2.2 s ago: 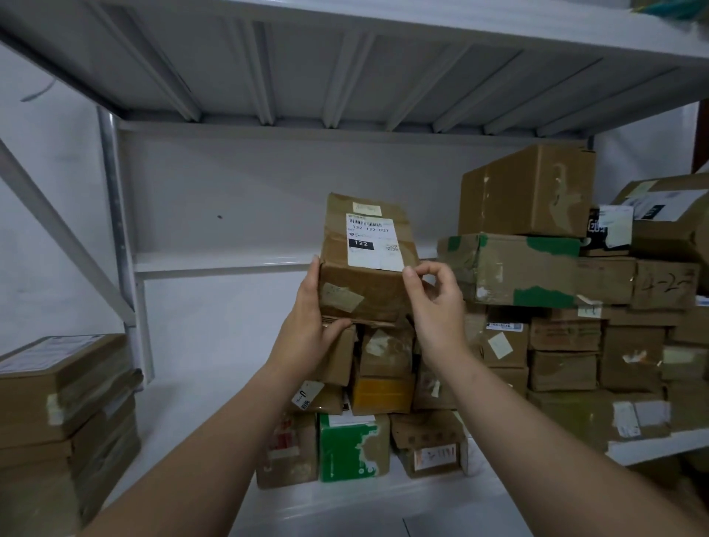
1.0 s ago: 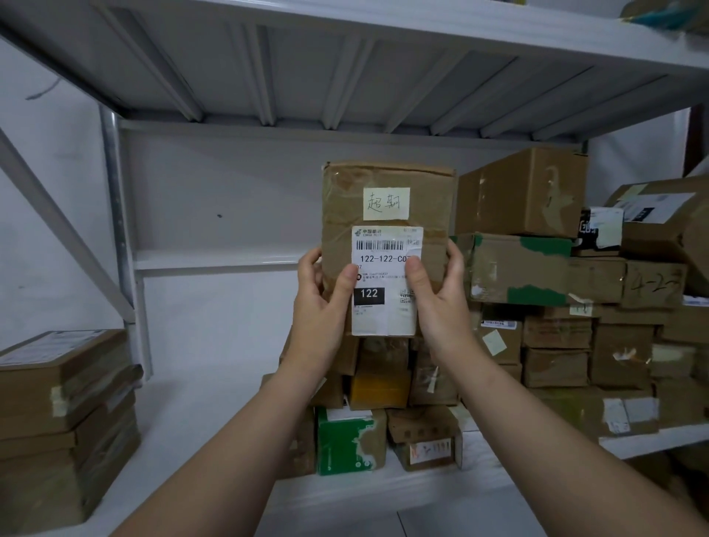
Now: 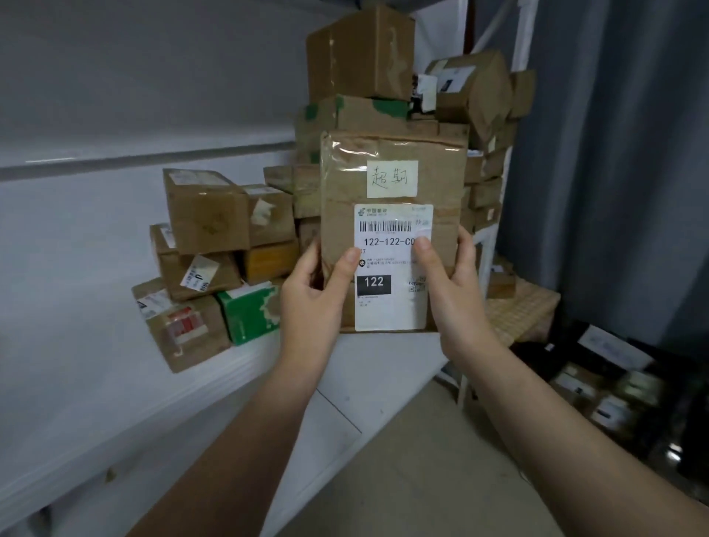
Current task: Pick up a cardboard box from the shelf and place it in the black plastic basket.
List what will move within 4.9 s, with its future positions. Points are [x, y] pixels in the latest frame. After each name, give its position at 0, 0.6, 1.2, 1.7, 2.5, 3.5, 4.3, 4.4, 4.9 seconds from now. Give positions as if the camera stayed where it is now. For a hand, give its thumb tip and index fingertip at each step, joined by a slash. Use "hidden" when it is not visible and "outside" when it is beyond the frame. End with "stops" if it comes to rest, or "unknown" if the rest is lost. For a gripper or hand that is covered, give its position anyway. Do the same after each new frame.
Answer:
flat cardboard box labeled 122: [392, 230] [571, 378] [613, 371] [610, 334] [608, 346] [579, 368] stops
left hand: [355, 251]/[350, 229] [555, 373]/[554, 365] [598, 353]/[601, 368] [596, 321]/[591, 319] [598, 334]/[593, 332] [573, 370]/[581, 362] [627, 309]/[618, 297] [629, 292]/[622, 278] [543, 230]/[534, 213]
right hand: [415, 239]/[441, 216] [608, 382]/[610, 371] [652, 367]/[645, 368] [612, 333]/[651, 327] [599, 343]/[625, 342] [602, 384]/[595, 369] [649, 309]/[647, 302] [648, 288]/[645, 279] [570, 223]/[562, 215]

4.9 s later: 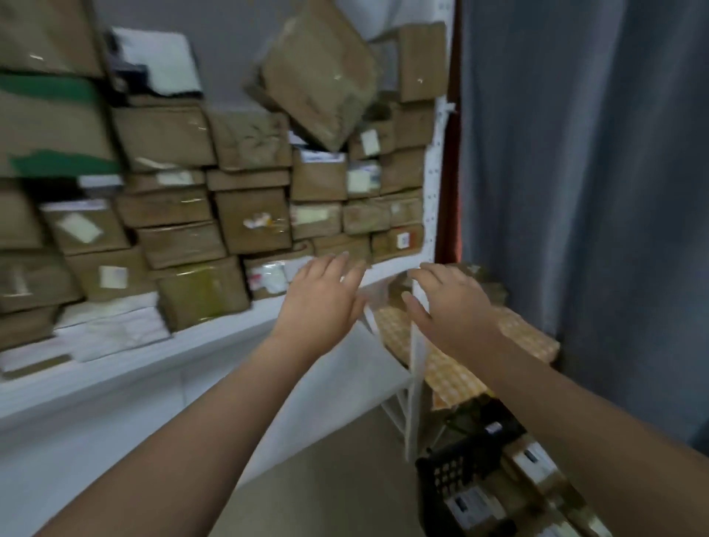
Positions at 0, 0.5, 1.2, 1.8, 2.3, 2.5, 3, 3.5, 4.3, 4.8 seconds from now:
long cardboard box with red writing: hidden outside outside outside outside outside outside outside outside [352, 536]
left hand: [360, 301]/[354, 270] outside outside outside outside outside outside outside outside/[71, 524] [323, 535]/[339, 503]
right hand: [408, 295]/[411, 276] outside/[11, 309] outside outside outside outside outside outside outside outside/[409, 526]

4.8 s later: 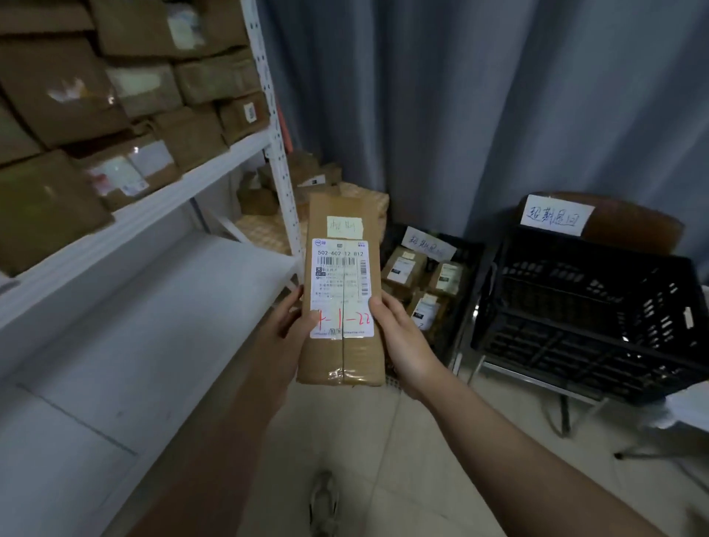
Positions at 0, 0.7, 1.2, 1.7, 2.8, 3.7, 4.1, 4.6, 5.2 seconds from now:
long cardboard box with red writing: [343, 290] [391, 254] [408, 274] [379, 291] [377, 296] [374, 303] stops
left hand: [319, 313]/[322, 284] [381, 252]/[375, 244] [398, 274]/[400, 262] [370, 294]/[370, 279] [374, 308]/[377, 302] [351, 195]/[343, 175] [242, 175]/[226, 141] outside unknown
right hand: [367, 293]/[366, 285] [398, 260]/[406, 260] [415, 278]/[417, 278] [384, 301]/[394, 293] [396, 308]/[392, 292] [381, 197]/[369, 180] [298, 143]/[286, 115] outside unknown

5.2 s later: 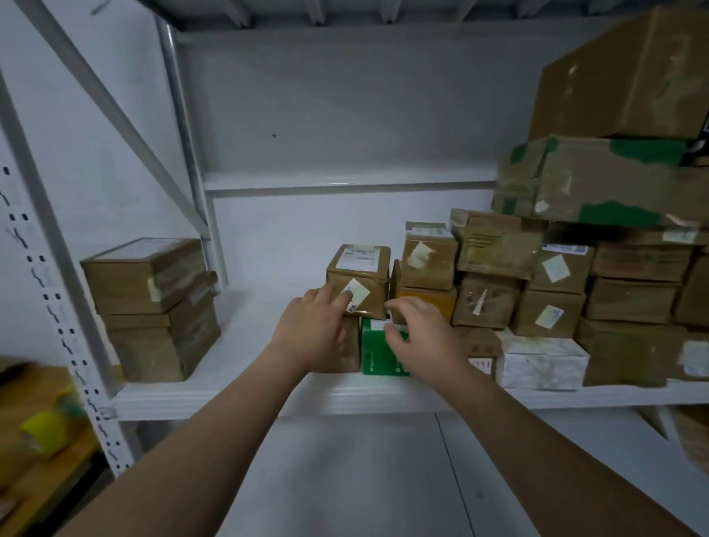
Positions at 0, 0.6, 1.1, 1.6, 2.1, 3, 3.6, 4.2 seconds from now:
cardboard box with blue-and-white label: [359, 279] [349, 271] [328, 259] [284, 269] [292, 281] outside outside outside
left hand: [346, 319]/[348, 285] [340, 300]/[333, 272] [301, 287]/[290, 274] [273, 299]/[252, 273] [270, 312]/[256, 271] outside/[636, 462] outside outside
right hand: [385, 320]/[382, 298] [357, 298]/[374, 266] [342, 295]/[350, 297] [284, 293]/[308, 263] [282, 304]/[319, 273] outside outside outside

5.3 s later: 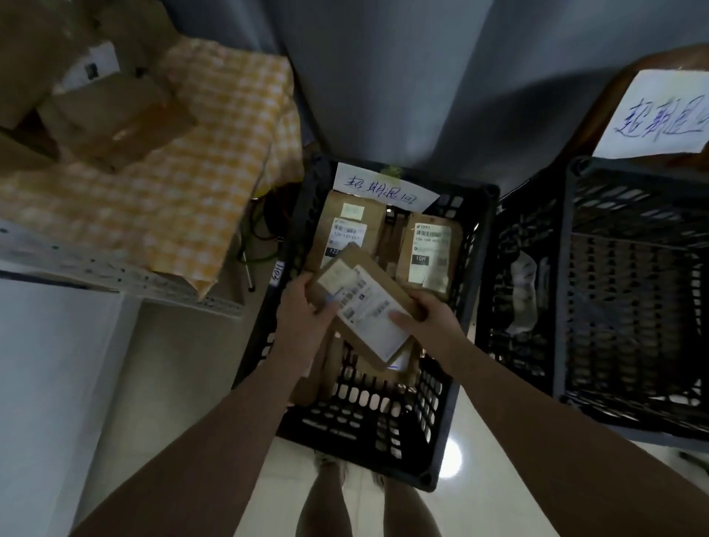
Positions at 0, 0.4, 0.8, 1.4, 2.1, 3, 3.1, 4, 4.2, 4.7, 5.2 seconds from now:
cardboard box with blue-and-white label: [366, 306] [346, 227] [338, 218] [335, 222] [335, 222] hidden hidden hidden hidden hidden hidden
left hand: [336, 298]/[310, 272] [331, 279]/[333, 238] [307, 255]/[321, 225] [312, 254]/[311, 215] unknown
right hand: [390, 311]/[400, 293] [364, 254]/[378, 237] [345, 249]/[368, 218] [339, 244]/[347, 208] unknown

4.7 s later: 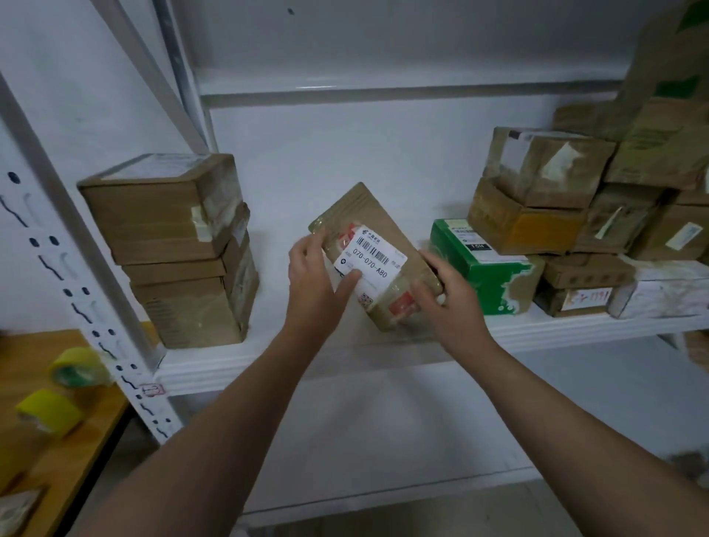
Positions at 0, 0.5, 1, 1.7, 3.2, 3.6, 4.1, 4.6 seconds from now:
cardboard box with red tape labeled 070: [373, 257] [387, 250] [393, 224] [381, 248] [274, 281] stops
small cardboard box labeled 15H: [545, 167] [545, 167] [545, 167] [545, 167] [545, 167] [545, 167] [556, 156] [571, 125]
left hand: [356, 272]/[325, 233] [340, 262]/[320, 234] [321, 239]/[320, 215] [330, 244]/[306, 220] [345, 290]/[349, 257] [501, 241]/[501, 203] [568, 180]/[565, 132] [578, 175]/[599, 159]
right hand: [412, 281]/[411, 250] [434, 283]/[465, 254] [457, 233]/[460, 203] [418, 261]/[465, 198] [405, 276]/[392, 258] [574, 230]/[563, 214] [612, 189]/[624, 153] [550, 207]/[630, 125]

